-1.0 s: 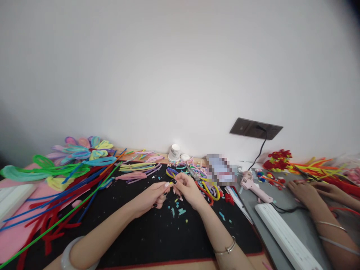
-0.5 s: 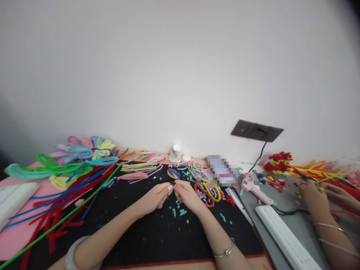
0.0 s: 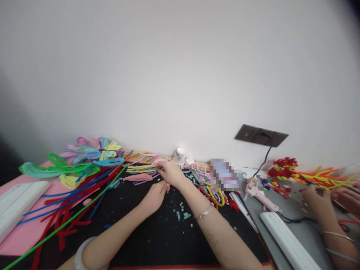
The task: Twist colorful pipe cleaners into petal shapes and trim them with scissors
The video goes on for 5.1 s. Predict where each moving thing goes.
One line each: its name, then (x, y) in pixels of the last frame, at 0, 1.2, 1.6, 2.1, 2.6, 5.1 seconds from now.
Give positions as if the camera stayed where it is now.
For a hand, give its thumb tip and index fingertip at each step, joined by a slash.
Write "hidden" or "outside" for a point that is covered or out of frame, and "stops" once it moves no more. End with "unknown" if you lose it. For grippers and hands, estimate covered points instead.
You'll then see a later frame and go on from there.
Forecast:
yellow and pink pipe cleaner bunch: hidden (168, 184) (169, 183) (170, 181) (162, 173) (173, 181)
purple pipe cleaner: hidden hidden (151, 177) (150, 178) (164, 164) (176, 180)
left hand: (169, 182)/(167, 192) (168, 182)/(167, 191) (168, 182)/(167, 192) (169, 181)/(167, 191) (162, 171)/(162, 180) (172, 181)/(177, 183)
right hand: (161, 169)/(156, 169) (156, 172)/(152, 172) (158, 172)/(154, 173) (158, 163)/(154, 163) (174, 159)/(168, 158) (185, 180)/(184, 177)

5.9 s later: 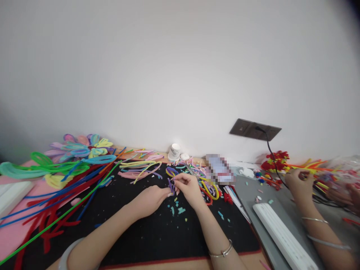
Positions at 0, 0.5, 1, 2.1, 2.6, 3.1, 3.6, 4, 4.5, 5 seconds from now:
yellow and pink pipe cleaner bunch: (170, 191) (171, 193) (170, 182) (167, 180) (165, 181) (164, 182) (164, 182) (164, 183) (170, 187) (170, 185)
purple pipe cleaner: (172, 185) (172, 189) (177, 178) (173, 177) (172, 178) (172, 179) (172, 180) (172, 180) (174, 179) (175, 177)
left hand: (169, 193)/(170, 200) (170, 194)/(169, 201) (169, 183)/(169, 193) (166, 179)/(164, 188) (165, 178)/(162, 188) (164, 180)/(162, 189) (165, 180)/(162, 190) (164, 179)/(162, 189) (169, 185)/(170, 194) (168, 184)/(169, 194)
right hand: (175, 182)/(174, 181) (173, 186)/(170, 185) (185, 171)/(185, 172) (183, 174)/(182, 177) (184, 176)/(182, 179) (184, 175)/(183, 179) (183, 174)/(186, 178) (184, 172)/(184, 178) (175, 182)/(174, 177) (173, 185)/(173, 182)

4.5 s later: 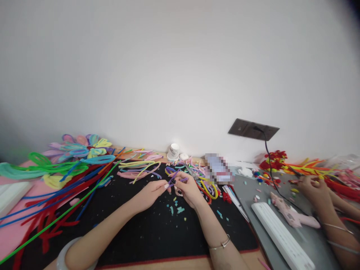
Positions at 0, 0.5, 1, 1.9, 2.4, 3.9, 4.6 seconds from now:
yellow and pink pipe cleaner bunch: (169, 187) (169, 184) (171, 180) (170, 182) (168, 186) (165, 184) (160, 199)
right hand: (174, 182)/(173, 177) (172, 184)/(172, 182) (172, 184)/(170, 181) (174, 181)/(174, 179) (174, 181)/(175, 184) (172, 185)/(171, 187) (181, 175)/(183, 183)

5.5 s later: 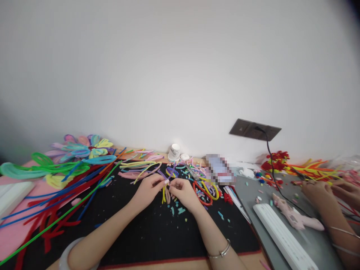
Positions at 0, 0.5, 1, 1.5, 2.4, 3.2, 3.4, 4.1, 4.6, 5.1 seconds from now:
yellow and pink pipe cleaner bunch: (165, 194) (168, 193) (169, 195) (168, 192) (167, 192) (167, 189) (165, 186) (166, 189) (166, 185) (161, 178)
purple pipe cleaner: (170, 175) (167, 177) (163, 178) (161, 177) (162, 177) (161, 175) (159, 173) (162, 175) (159, 173) (153, 167)
left hand: (167, 181)/(166, 188) (168, 180)/(169, 182) (169, 183)/(169, 185) (168, 180)/(165, 185) (168, 180)/(164, 185) (165, 178)/(162, 185) (162, 175)/(159, 180) (166, 178)/(163, 184) (165, 177)/(162, 183) (157, 170)/(155, 176)

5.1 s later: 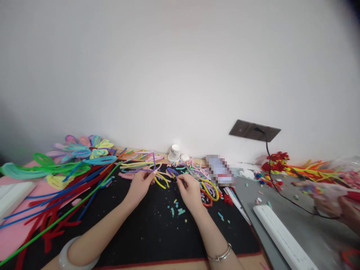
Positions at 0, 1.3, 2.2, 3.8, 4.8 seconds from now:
yellow and pink pipe cleaner bunch: (161, 178) (165, 182) (167, 193) (169, 197) (171, 199)
purple pipe cleaner: (153, 167) (156, 171) (162, 179) (172, 185) (172, 191)
left hand: (157, 171)/(155, 176) (161, 174)/(158, 180) (167, 183)/(166, 186) (168, 187)/(172, 182) (171, 188)/(174, 191)
right hand: (180, 180)/(177, 181) (176, 183)/(174, 188) (169, 187)/(168, 190) (173, 193)/(172, 188) unknown

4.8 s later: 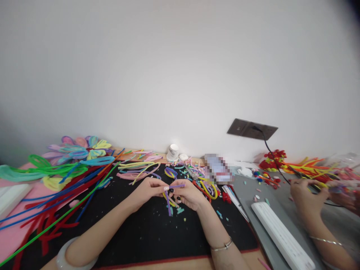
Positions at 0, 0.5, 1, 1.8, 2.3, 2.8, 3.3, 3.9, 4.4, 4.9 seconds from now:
yellow and pink pipe cleaner bunch: (170, 199) (171, 201) (171, 192) (167, 181) (167, 181) (167, 181) (166, 182) (170, 186) (171, 186) (170, 182)
purple pipe cleaner: (170, 191) (171, 195) (169, 201) (165, 182) (164, 183) (165, 184) (166, 184) (171, 187) (171, 185) (171, 182)
left hand: (169, 188)/(172, 190) (170, 193)/(171, 192) (168, 188)/(166, 190) (166, 183)/(163, 184) unknown

